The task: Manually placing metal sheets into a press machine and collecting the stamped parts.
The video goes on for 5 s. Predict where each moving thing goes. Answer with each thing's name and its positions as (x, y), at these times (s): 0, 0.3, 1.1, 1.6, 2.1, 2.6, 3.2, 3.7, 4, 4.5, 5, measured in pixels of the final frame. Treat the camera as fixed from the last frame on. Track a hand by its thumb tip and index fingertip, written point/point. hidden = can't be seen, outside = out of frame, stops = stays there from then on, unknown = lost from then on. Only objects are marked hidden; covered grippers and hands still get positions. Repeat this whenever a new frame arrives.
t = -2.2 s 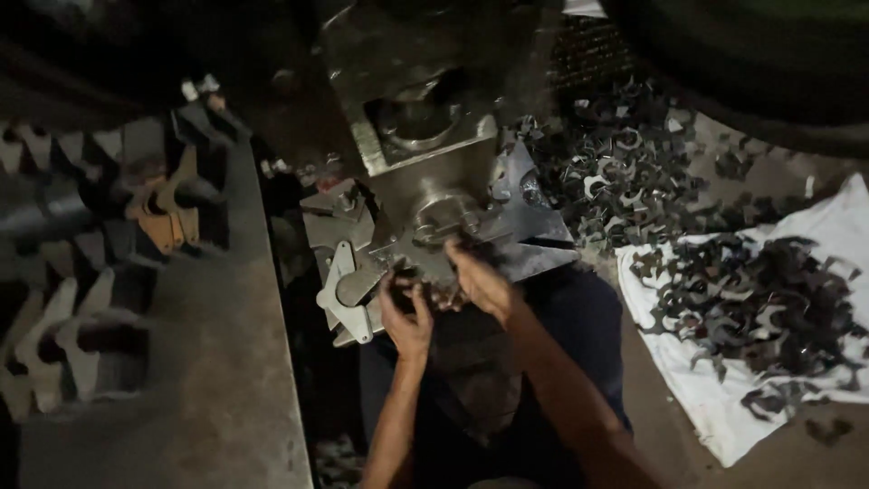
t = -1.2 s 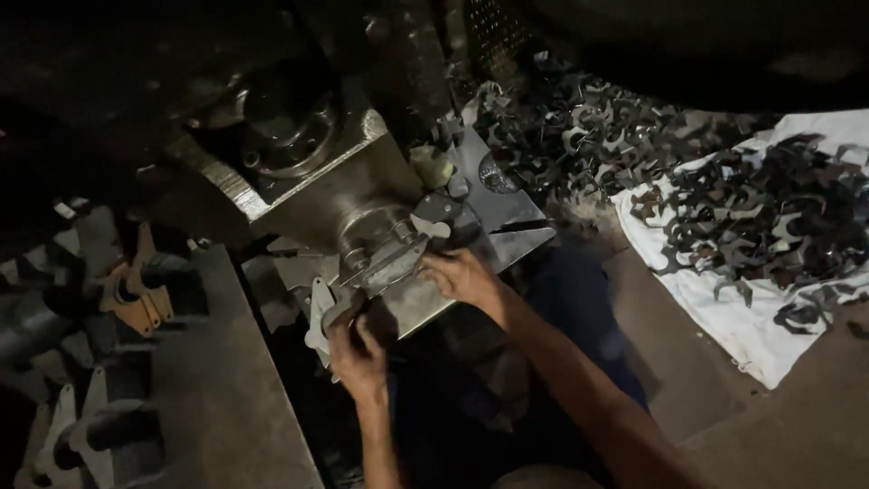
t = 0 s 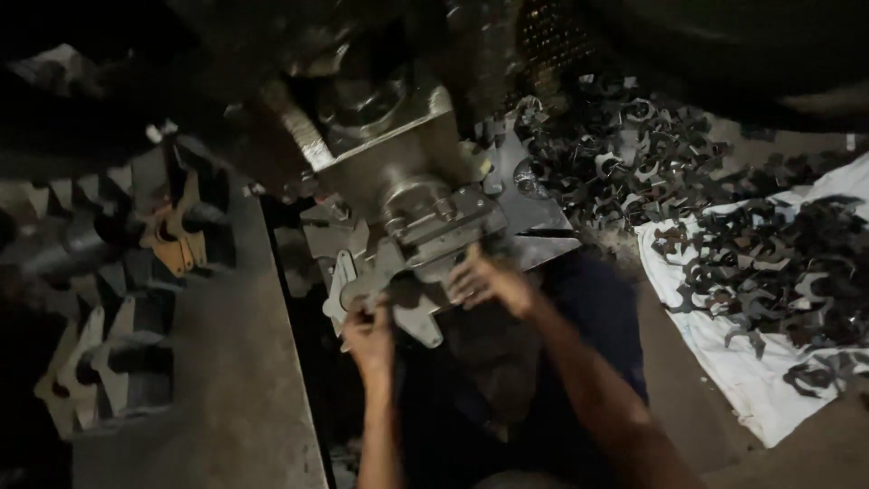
grey notched metal plate: (395, 296) (420, 261) (422, 256) (416, 263) (433, 259) (424, 254) hidden hidden hidden hidden hidden
grey notched metal plate: (337, 293) (337, 293) (337, 293) (337, 293) (337, 293) (343, 298) (395, 304) (424, 266) (425, 269) (430, 251) (430, 256)
left hand: (382, 300)/(379, 306) (409, 258)/(415, 272) (410, 281)/(395, 272) (406, 258)/(410, 261) (421, 309)/(422, 298) (340, 306)/(322, 330) (385, 310)/(370, 311) (404, 245)/(406, 268) (406, 255)/(414, 274) (431, 268)/(410, 247) (412, 278)/(408, 271)
right hand: (478, 246)/(451, 281) (438, 264)/(434, 279) (457, 225)/(428, 250) (479, 248)/(462, 241) (472, 267)/(463, 254) (463, 263)/(448, 255) (482, 240)/(468, 224) (444, 273)/(438, 285) (440, 268)/(438, 285) (462, 247)/(447, 266) (454, 281)/(446, 279)

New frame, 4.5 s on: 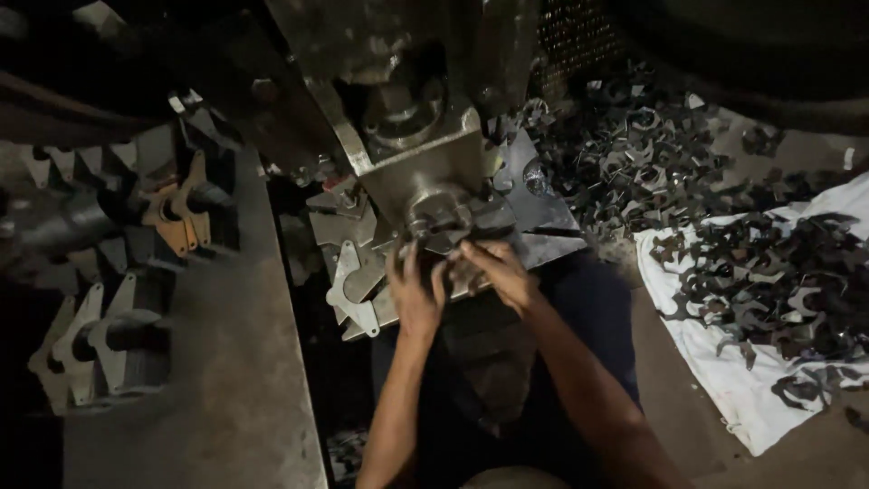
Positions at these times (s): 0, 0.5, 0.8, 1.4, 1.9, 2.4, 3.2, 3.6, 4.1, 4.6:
grey notched metal plate: (342, 292) (342, 292) (342, 292) (327, 292) (417, 266) (422, 254) (428, 240) (420, 256) (442, 240) (432, 243)
left hand: (435, 264)/(415, 242) (415, 273)/(410, 266) (381, 292)/(365, 280) (333, 300)/(317, 303) (408, 266)/(405, 277) (408, 247)/(408, 260) (429, 257)/(414, 236) (413, 251)/(415, 247) (438, 274)/(438, 269) (425, 276)/(425, 272)
right hand: (467, 245)/(451, 262) (457, 278)/(449, 276) (469, 263)/(460, 251) (469, 234)/(471, 218) (563, 187)/(512, 204) (440, 258)/(437, 268) (460, 239)/(447, 253) (475, 251)/(461, 261) (471, 257)/(462, 254) (459, 240)/(460, 211)

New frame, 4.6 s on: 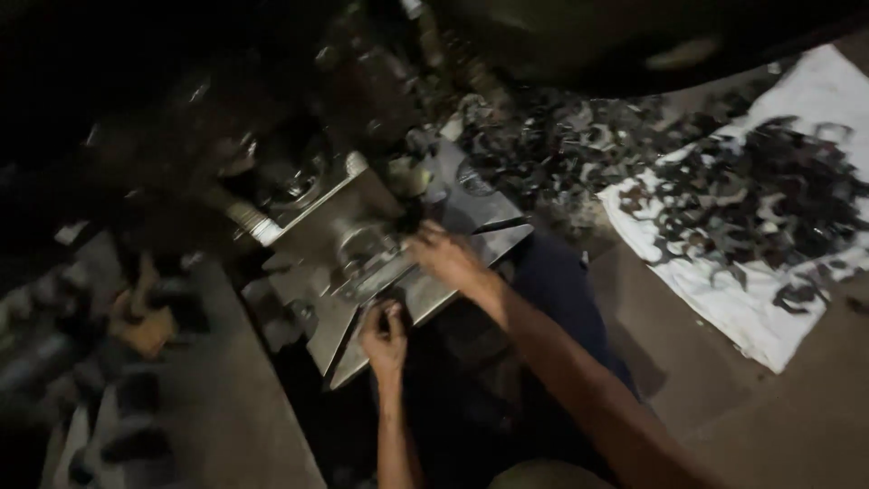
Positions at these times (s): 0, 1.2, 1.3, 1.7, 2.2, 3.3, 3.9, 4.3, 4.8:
stack of grey metal plates: (125, 446) outside outside outside (152, 488) (245, 481) (318, 377) (305, 361) (293, 337)
left hand: (391, 305)/(390, 300) outside outside outside outside (254, 448)/(238, 459) (319, 355)/(306, 356) (308, 336)/(297, 338) (297, 315)/(286, 317)
right hand: (411, 262)/(402, 235) (222, 459)/(205, 435) (156, 486)/(143, 460) outside/(94, 471) (196, 483)/(200, 455) (287, 481)/(305, 475) (343, 390)/(348, 387) (348, 375)/(343, 374) (334, 339)/(331, 341)

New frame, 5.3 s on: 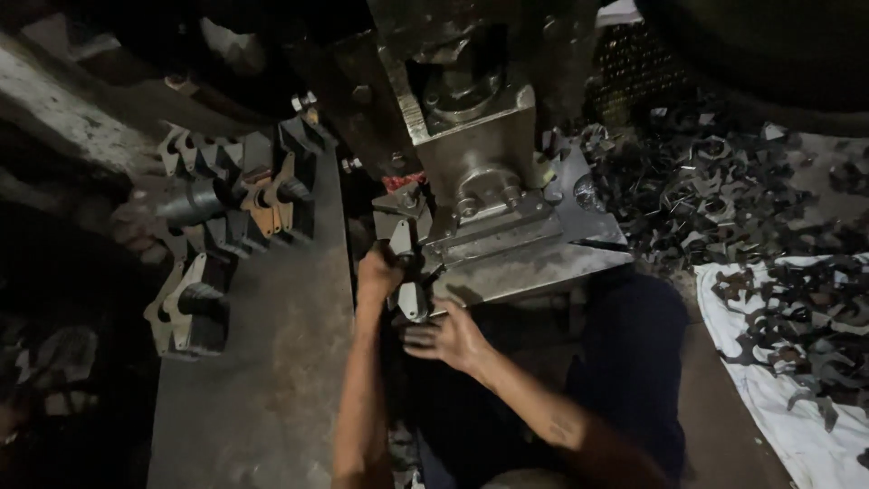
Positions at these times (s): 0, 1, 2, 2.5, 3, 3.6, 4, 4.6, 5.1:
grey notched metal plate: hidden hidden hidden (391, 258) (472, 255) (476, 252) (476, 252) (491, 254) (491, 261)
left hand: (401, 260)/(385, 249) (376, 260)/(349, 259) (387, 267)/(370, 267) (423, 262)/(408, 272) (473, 271)/(472, 276) (473, 273)/(471, 276) (477, 278)/(456, 260) (498, 279)/(496, 265) (515, 305)/(517, 299)
right hand: (440, 297)/(417, 309) (471, 324)/(462, 328) (468, 313)/(457, 308) (471, 308)/(457, 315) (495, 264)/(495, 279) (493, 253)/(490, 275) (536, 239)/(496, 268) (509, 291)/(500, 290) (522, 282)/(506, 265)

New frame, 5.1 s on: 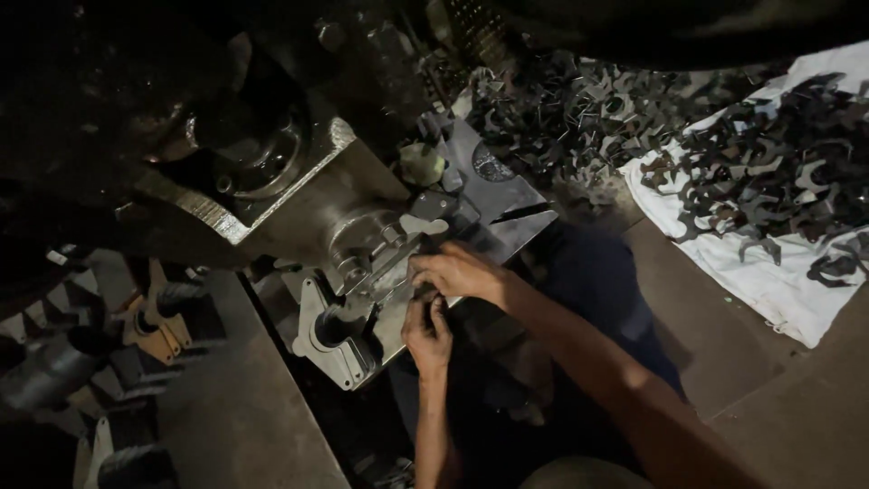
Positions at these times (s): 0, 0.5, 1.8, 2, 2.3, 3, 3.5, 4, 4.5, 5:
grey notched metal plate: (311, 336) (302, 324) (397, 274) (395, 270) (384, 274) (386, 263) (388, 272) (380, 263) hidden hidden
grey notched metal plate: hidden hidden (305, 330) (305, 330) (305, 330) (305, 330) (305, 330) (303, 316) (382, 319) (386, 292)
left hand: (435, 300)/(435, 292) (313, 338)/(286, 341) (363, 271)/(374, 289) (372, 277)/(380, 287) (393, 311)/(387, 308) (394, 276)/(396, 264) (332, 338)/(311, 339) (308, 324)/(299, 349) (372, 324)/(379, 338) (359, 278)/(371, 297)
right hand: (433, 273)/(410, 265) (402, 275)/(409, 224) (399, 275)/(402, 288) (400, 272)/(403, 284) (393, 266)/(395, 278) (415, 296)/(409, 299) (416, 277)/(408, 274) (409, 264)/(401, 257) (435, 245)/(422, 232) (404, 290)/(402, 302)

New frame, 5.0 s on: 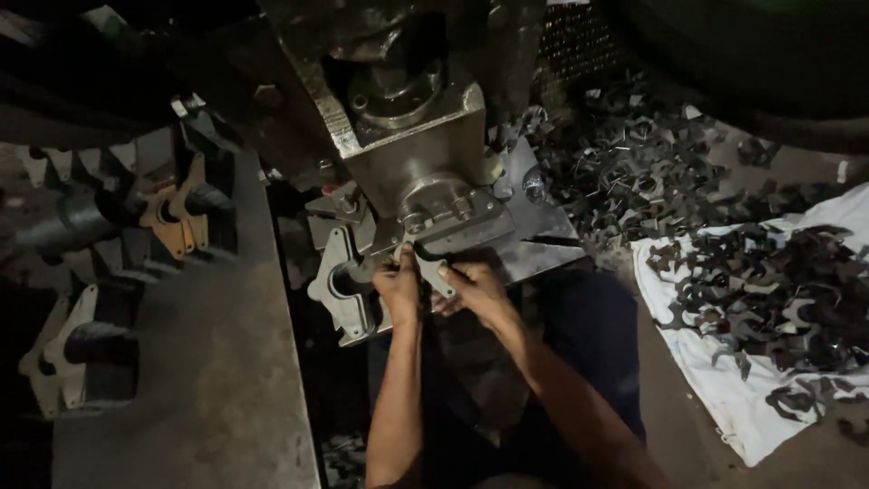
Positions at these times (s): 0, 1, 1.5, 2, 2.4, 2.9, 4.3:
grey notched metal plate: (425, 266) (435, 243) (442, 244) (437, 255) (437, 248) (432, 239) hidden
grey notched metal plate: (326, 285) (326, 285) (326, 285) (326, 285) (335, 277) (325, 274) (431, 249)
left hand: (405, 244)/(409, 266) (407, 250)/(413, 237) (444, 256)/(445, 250) (425, 308)/(422, 303) (331, 288)/(302, 304) (329, 278)/(321, 291) (433, 285)/(412, 267)
right hand: (445, 270)/(436, 280) (476, 232)/(456, 225) (466, 283)/(459, 276) (476, 265)/(464, 248) (462, 260)/(458, 249) (465, 240)/(478, 214) (475, 244)/(451, 273)

